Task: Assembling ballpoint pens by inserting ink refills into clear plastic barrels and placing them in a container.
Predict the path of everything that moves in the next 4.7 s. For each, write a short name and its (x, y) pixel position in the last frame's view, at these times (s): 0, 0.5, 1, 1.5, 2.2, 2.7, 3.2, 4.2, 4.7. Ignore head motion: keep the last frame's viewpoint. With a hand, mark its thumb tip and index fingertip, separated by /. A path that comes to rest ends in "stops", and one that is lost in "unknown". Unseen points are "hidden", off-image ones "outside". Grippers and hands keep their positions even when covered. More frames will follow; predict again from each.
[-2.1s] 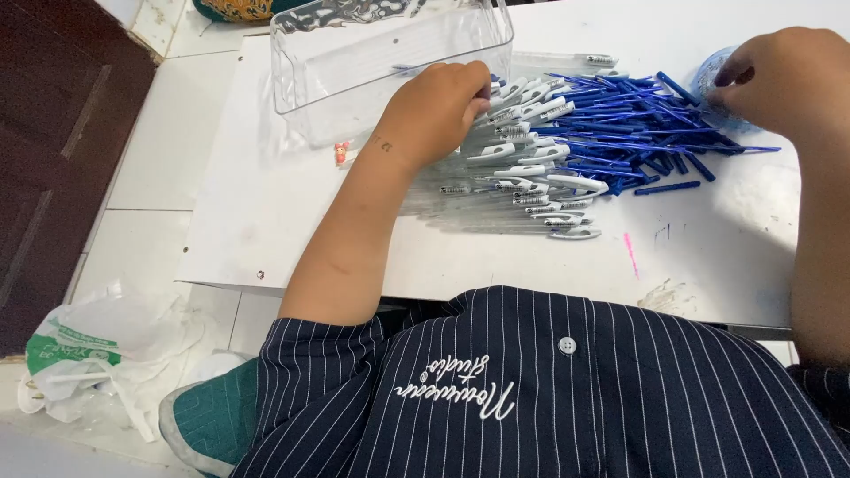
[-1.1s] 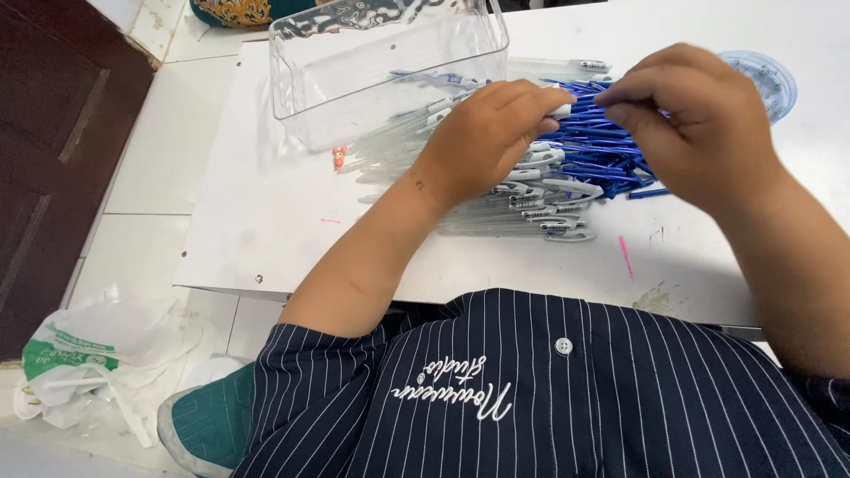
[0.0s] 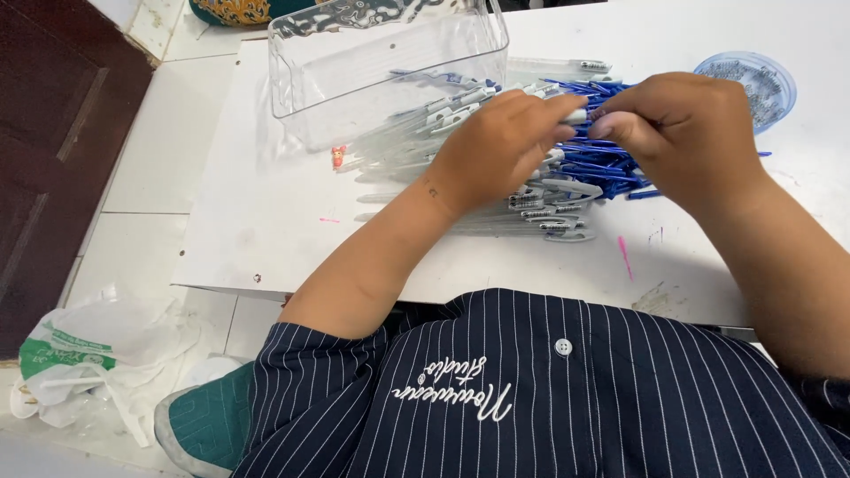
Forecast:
clear pen barrel with white clip: (571, 117) (502, 46) (549, 88) (558, 97) (539, 70) (559, 89) (567, 88) (574, 109) (566, 98)
blue pen plunger: hidden hidden hidden hidden hidden hidden (638, 74) (614, 105) (621, 86)
left hand: (563, 140)/(580, 101) (500, 63)/(512, 21) (546, 97)/(570, 73) (554, 109)/(577, 80) (538, 88)/(542, 61) (555, 112)/(564, 73) (555, 110)/(560, 75) (564, 131)/(570, 70) (555, 118)/(562, 81)
right hand: (594, 120)/(607, 117) (625, 158)/(619, 142) (635, 102)/(633, 92) (645, 80)/(645, 86) (627, 107)/(629, 91) (615, 116)/(619, 105) (658, 72)/(656, 68) (629, 98)/(629, 101) (640, 84)/(643, 79)

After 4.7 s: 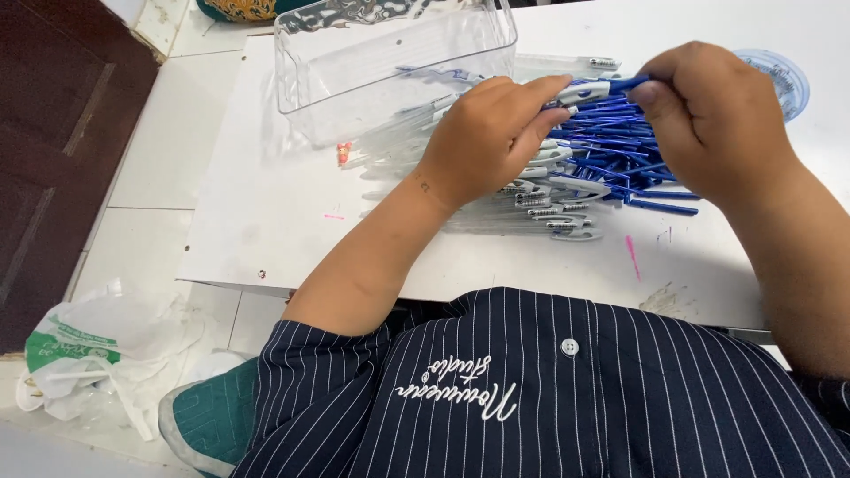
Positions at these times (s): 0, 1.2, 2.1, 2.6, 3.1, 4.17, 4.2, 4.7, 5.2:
clear pen barrel with white clip: (574, 94) hidden (399, 70) stops
clear pen barrel with white clip: hidden hidden (521, 87) (530, 79) (528, 76) (556, 94) (558, 96) (573, 120) (542, 62)
blue pen plunger: (628, 84) hidden (430, 48) stops
left hand: (561, 116)/(569, 78) (458, 48)/(462, 32) (534, 96)/(517, 82) (523, 91)/(535, 67) (527, 88)/(537, 60) (558, 112)/(562, 76) (561, 115)/(564, 84) (574, 142)/(580, 105) (536, 83)/(548, 45)
right hand: (647, 82)/(651, 76) (712, 28)/(718, 25) (744, 96)/(748, 82) (776, 43)/(765, 39) (735, 76)/(763, 70) (642, 94)/(649, 85) (625, 108)/(627, 102) (601, 116)/(606, 105) (647, 112)/(649, 92)

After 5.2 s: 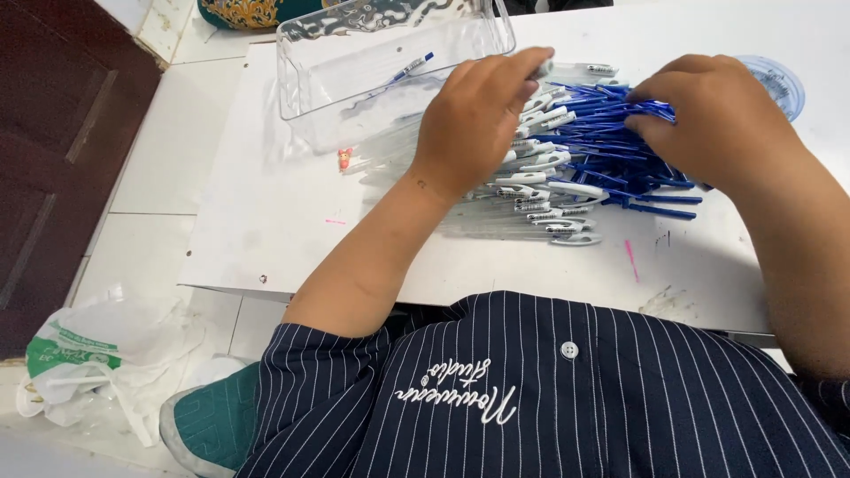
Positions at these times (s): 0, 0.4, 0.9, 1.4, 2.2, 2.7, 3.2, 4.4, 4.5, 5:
clear pen barrel with white clip: (541, 69) (550, 82) (551, 86) (562, 111) (548, 82) (556, 89) (561, 92) (581, 118) (582, 118) (482, 97)
thin blue ink refill: hidden (624, 111) (638, 57) hidden hidden hidden hidden hidden hidden hidden
blue pen plunger: hidden hidden hidden hidden (688, 113) (659, 60) (612, 88) (610, 116) (611, 117) (517, 89)
left hand: (535, 89)/(546, 52) (542, 98)/(557, 61) (533, 96)/(565, 61) (544, 116)/(575, 83) (534, 101)/(555, 64) (541, 104)/(565, 65) (548, 111)/(572, 65) (566, 135)/(583, 101) (566, 134)/(584, 103) (445, 52)/(442, 16)
right hand: (645, 117)/(646, 98) (655, 112)/(652, 109) (727, 22)/(718, 25) (643, 85)/(635, 60) (678, 128)/(689, 114) (699, 84)/(699, 72) (654, 91)/(661, 74) (621, 116)/(622, 115) (618, 118)/(620, 120) (686, 37)/(688, 32)

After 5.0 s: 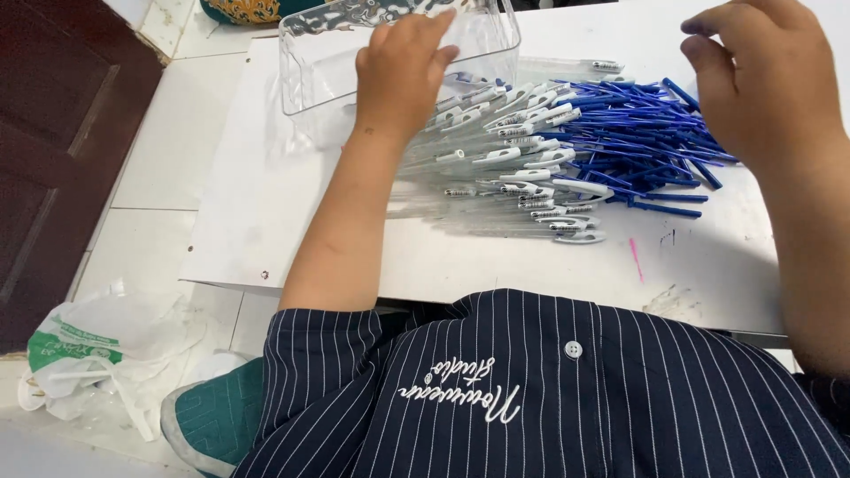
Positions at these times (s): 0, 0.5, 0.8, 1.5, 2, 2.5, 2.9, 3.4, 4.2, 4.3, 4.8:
clear pen barrel with white clip: (493, 94) (411, 78) stops
clear pen barrel with white clip: hidden hidden (486, 94) (518, 75) (520, 78) (565, 99) (580, 107) (589, 133) (570, 91) (558, 83) (560, 80)
thin blue ink refill: hidden hidden hidden hidden hidden hidden hidden hidden (631, 106) (646, 87) (636, 64)
blue pen plunger: (526, 87) (439, 61) stops
left hand: (453, 49)/(451, 12) (470, 134)/(459, 115) (482, 104)/(473, 93) (520, 86)/(513, 64) (519, 90)/(521, 68) (557, 117)/(567, 87) (567, 130)/(585, 91) (582, 149)/(604, 117) (550, 102)/(572, 73) (532, 96)/(561, 64) (527, 96)/(568, 57)
right hand: (698, 35)/(700, 30) (766, 48)/(763, 42) (746, 85)/(767, 70) (760, 47)/(778, 62) (766, 61)/(756, 57) (666, 79)/(665, 67) (637, 116)/(628, 96) (619, 129)/(623, 121) (664, 102)/(658, 98) (697, 74)/(681, 80) (715, 38)/(709, 45)

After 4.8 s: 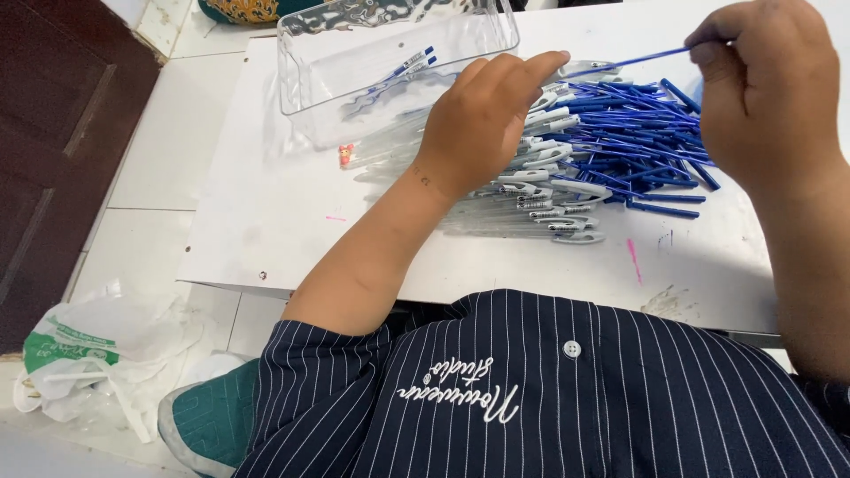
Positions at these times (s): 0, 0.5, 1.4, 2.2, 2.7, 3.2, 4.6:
clear pen barrel with white clip: (554, 77) (556, 83) (553, 69) (558, 82) (562, 85) (567, 92) hidden
thin blue ink refill: (630, 61) (628, 62) (587, 56) hidden hidden hidden hidden
blue pen plunger: hidden hidden hidden (686, 106) (642, 74) (627, 81) hidden
left hand: (521, 94)/(561, 55) (517, 99)/(565, 64) (540, 90)/(552, 57) (542, 96)/(555, 70) (547, 100)/(558, 75) (552, 108)/(560, 78) (458, 41)/(457, 25)
right hand: (708, 34)/(701, 42) (709, 27)/(703, 35) (658, 77)/(673, 15) (686, 119)/(690, 107) (699, 57)/(701, 52) (683, 63)/(686, 64) (665, 44)/(663, 64)

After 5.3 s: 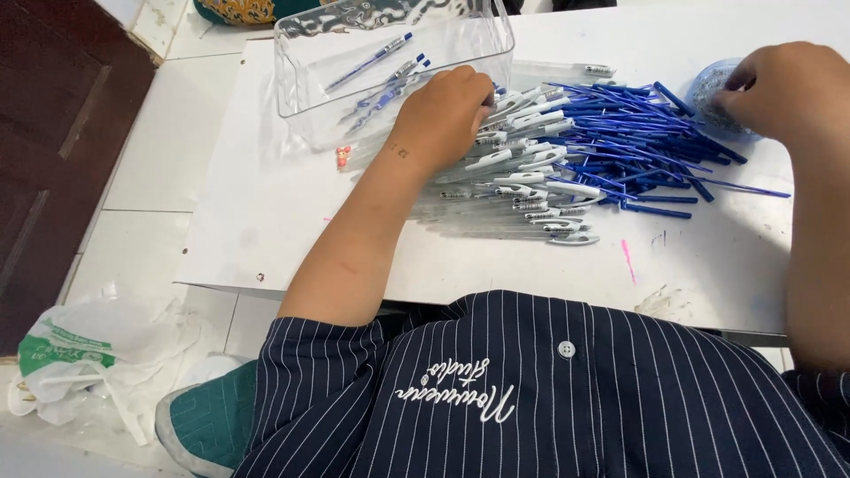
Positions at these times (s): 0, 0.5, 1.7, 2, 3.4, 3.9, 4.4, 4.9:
clear pen barrel with white clip: (493, 101) (494, 103) (578, 101) (559, 77) (565, 93) (561, 87) stops
left hand: (480, 107)/(483, 104) (482, 108)/(487, 102) (524, 129)/(573, 89) (538, 103)/(550, 66) (536, 113)/(560, 74) (533, 110)/(555, 70) stops
right hand: (730, 97)/(750, 86) (749, 72)/(747, 67) (619, 105)/(608, 81) (631, 135)/(636, 119) (661, 71)/(657, 20) (643, 135)/(637, 115) (645, 140)/(645, 120) (668, 95)/(669, 75)

